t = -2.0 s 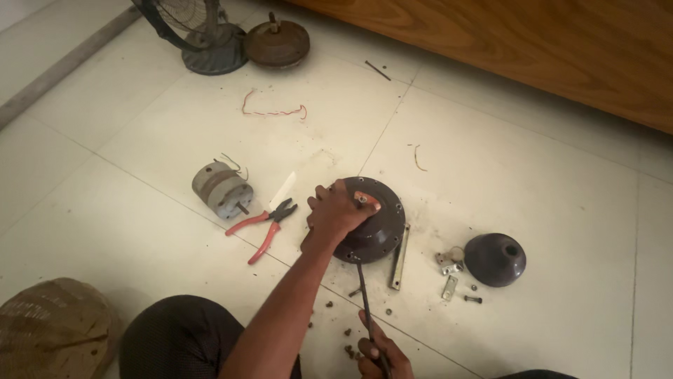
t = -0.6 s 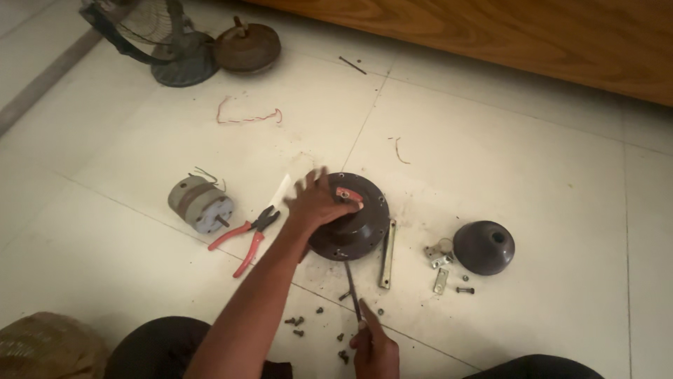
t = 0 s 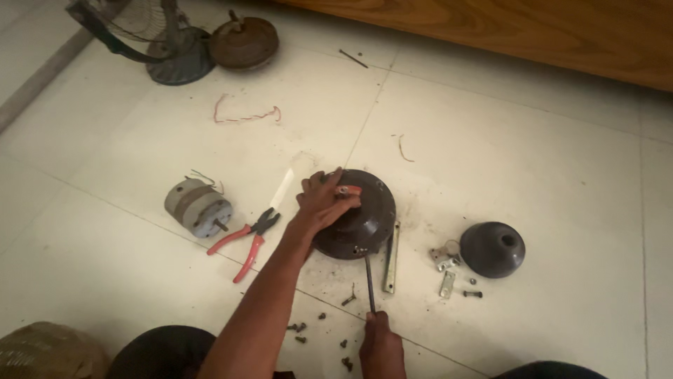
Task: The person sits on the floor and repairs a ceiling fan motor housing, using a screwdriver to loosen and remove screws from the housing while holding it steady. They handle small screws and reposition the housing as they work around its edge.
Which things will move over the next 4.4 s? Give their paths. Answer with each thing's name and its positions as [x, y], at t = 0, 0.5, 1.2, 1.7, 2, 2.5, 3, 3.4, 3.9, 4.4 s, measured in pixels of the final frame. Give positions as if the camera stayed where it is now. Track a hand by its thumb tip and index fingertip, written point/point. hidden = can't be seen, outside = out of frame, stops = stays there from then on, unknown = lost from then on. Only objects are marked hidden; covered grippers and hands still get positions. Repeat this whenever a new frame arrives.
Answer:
long black screwdriver with loop handle: [371, 299] [367, 305] [373, 302] [388, 286] [387, 288] [365, 296] [394, 285] [385, 268] [420, 261] [374, 258]
left hand: [360, 204]/[340, 168] [361, 215]/[357, 182] [361, 211]/[356, 178] [363, 210]/[357, 179] [362, 207]/[356, 177] [372, 200]/[354, 178] [368, 200]/[352, 178] [367, 198]/[351, 180] [367, 199]/[350, 178] [367, 200]/[349, 169]
right hand: [368, 317]/[370, 320] [369, 317]/[368, 336] [368, 313]/[375, 316] [396, 289]/[405, 294] [386, 271]/[380, 265] [356, 309]/[349, 305] [397, 297]/[397, 293] [404, 280]/[404, 271] [432, 272]/[436, 259] [388, 277]/[382, 272]

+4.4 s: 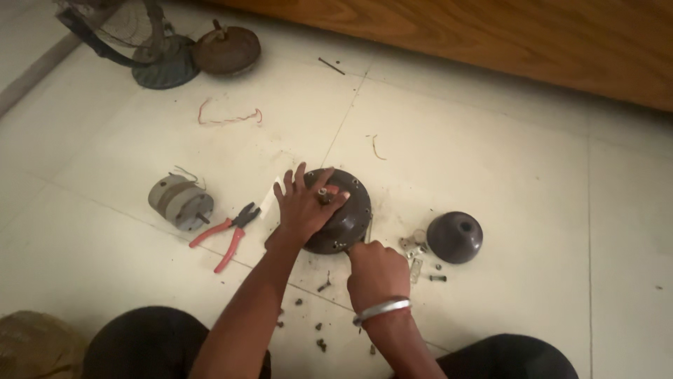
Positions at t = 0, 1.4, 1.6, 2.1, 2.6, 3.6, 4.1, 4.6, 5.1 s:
dark round ceiling fan motor housing with red label: [331, 211] [335, 212] [334, 212] [335, 211] [339, 211] [338, 208] [343, 207] stops
long black screwdriver with loop handle: [351, 253] [347, 268] [358, 292] [366, 301] [372, 296] [363, 300] [371, 291] stops
left hand: [347, 199]/[330, 171] [349, 199]/[333, 177] [348, 199]/[332, 178] [350, 199]/[333, 177] [354, 202]/[338, 175] [333, 244]/[316, 219] [323, 233]/[318, 237] [304, 219]/[320, 241] [327, 233]/[325, 241]
right hand: [365, 270]/[359, 266] [361, 283]/[362, 276] [363, 311]/[372, 305] [364, 303]/[377, 294] [364, 311]/[381, 302] [374, 320]/[382, 308] [385, 323]/[392, 302] stops

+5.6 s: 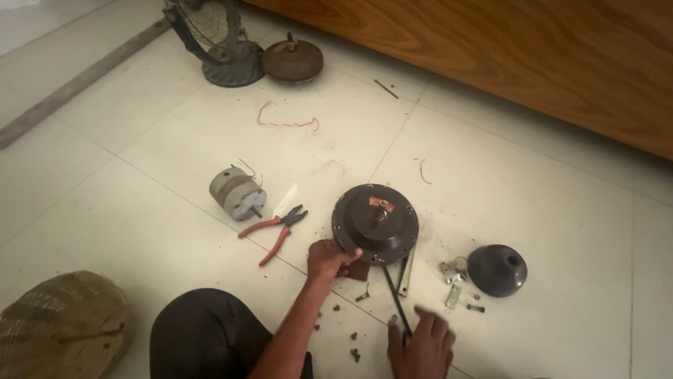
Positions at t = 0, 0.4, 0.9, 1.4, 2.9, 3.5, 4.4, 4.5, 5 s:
dark round ceiling fan motor housing with red label: [375, 224] [375, 226] [377, 226] [377, 226] [370, 237] stops
left hand: [359, 252]/[351, 253] [335, 233]/[346, 240] [332, 223]/[342, 225] [342, 229]/[349, 227] [336, 253]/[334, 258] [325, 223]/[320, 239] [332, 232]/[311, 233] [338, 241]/[316, 238] [311, 299]/[315, 292]
right hand: [392, 327]/[420, 310] [360, 244]/[407, 206] [397, 223]/[410, 184] [371, 242]/[398, 206] [409, 325]/[423, 313] [407, 212]/[408, 223] [415, 280]/[425, 276] [393, 321]/[399, 312] [356, 341]/[360, 318]

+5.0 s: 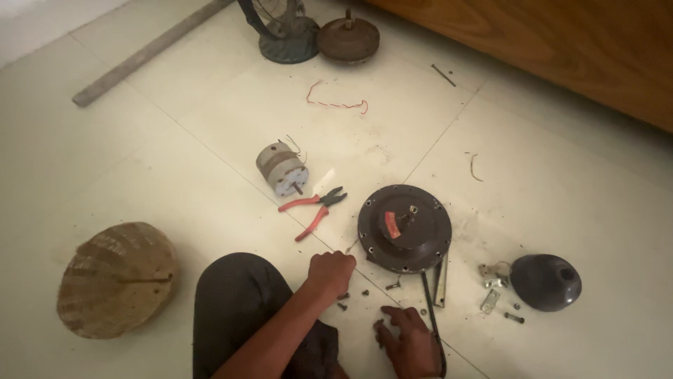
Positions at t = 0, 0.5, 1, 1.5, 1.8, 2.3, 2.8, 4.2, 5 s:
left hand: [338, 281]/[343, 275] [338, 274]/[337, 270] [359, 266]/[361, 273] [353, 224]/[361, 228] [351, 226]/[353, 234] [378, 252]/[359, 269] [377, 252]/[368, 267] [363, 243]/[369, 256] [372, 258]/[373, 262]
right hand: [379, 328]/[385, 307] [343, 312]/[347, 303] [410, 297]/[418, 290] [411, 299]/[417, 291] [413, 294]/[417, 288] [406, 270]/[409, 262] [413, 274]/[413, 264] [407, 257]/[442, 204] [394, 258]/[441, 211]

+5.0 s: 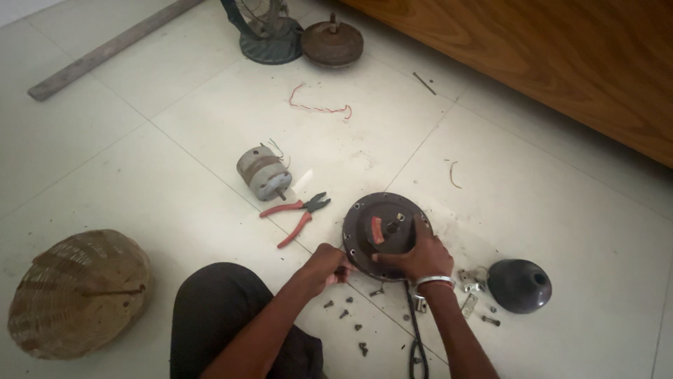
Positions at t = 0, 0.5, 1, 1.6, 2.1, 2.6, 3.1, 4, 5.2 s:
left hand: [352, 262]/[353, 266] [356, 259]/[356, 268] [354, 256]/[352, 266] [348, 257]/[336, 251] [350, 259]/[336, 247] [346, 259]/[334, 248] [344, 262]/[334, 248] [354, 260]/[348, 248] [351, 244]/[350, 248]
right hand: [375, 262]/[420, 215] [368, 255]/[421, 224] [363, 257]/[424, 229] [372, 283]/[410, 256] [414, 264]/[428, 251] [414, 271]/[426, 257] [410, 276]/[428, 259] [424, 277]/[441, 263] [422, 256]/[429, 248]

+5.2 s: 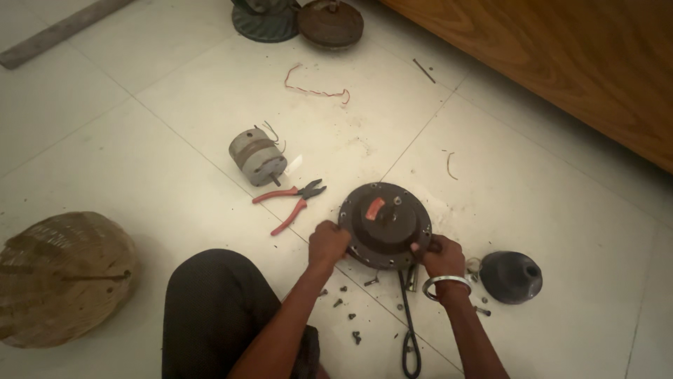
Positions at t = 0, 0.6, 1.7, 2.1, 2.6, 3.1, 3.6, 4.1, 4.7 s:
dark round ceiling fan motor housing with red label: [385, 225] [379, 219] [373, 216] [372, 216] [372, 216] [373, 216] stops
left hand: [342, 232]/[341, 236] [329, 223]/[320, 228] [334, 219]/[338, 214] [330, 212]/[320, 214] [333, 218]/[329, 232] [345, 229]/[338, 241] [349, 237]/[340, 243] [347, 236]/[346, 246] [349, 244]/[350, 251]
right hand: [413, 246]/[420, 238] [404, 305]/[414, 292] [381, 319]/[389, 308] [380, 319]/[387, 308] [379, 319]/[386, 307] [381, 308]/[386, 298] [381, 262]/[386, 254] [391, 256]/[395, 255] [399, 260]/[403, 255]

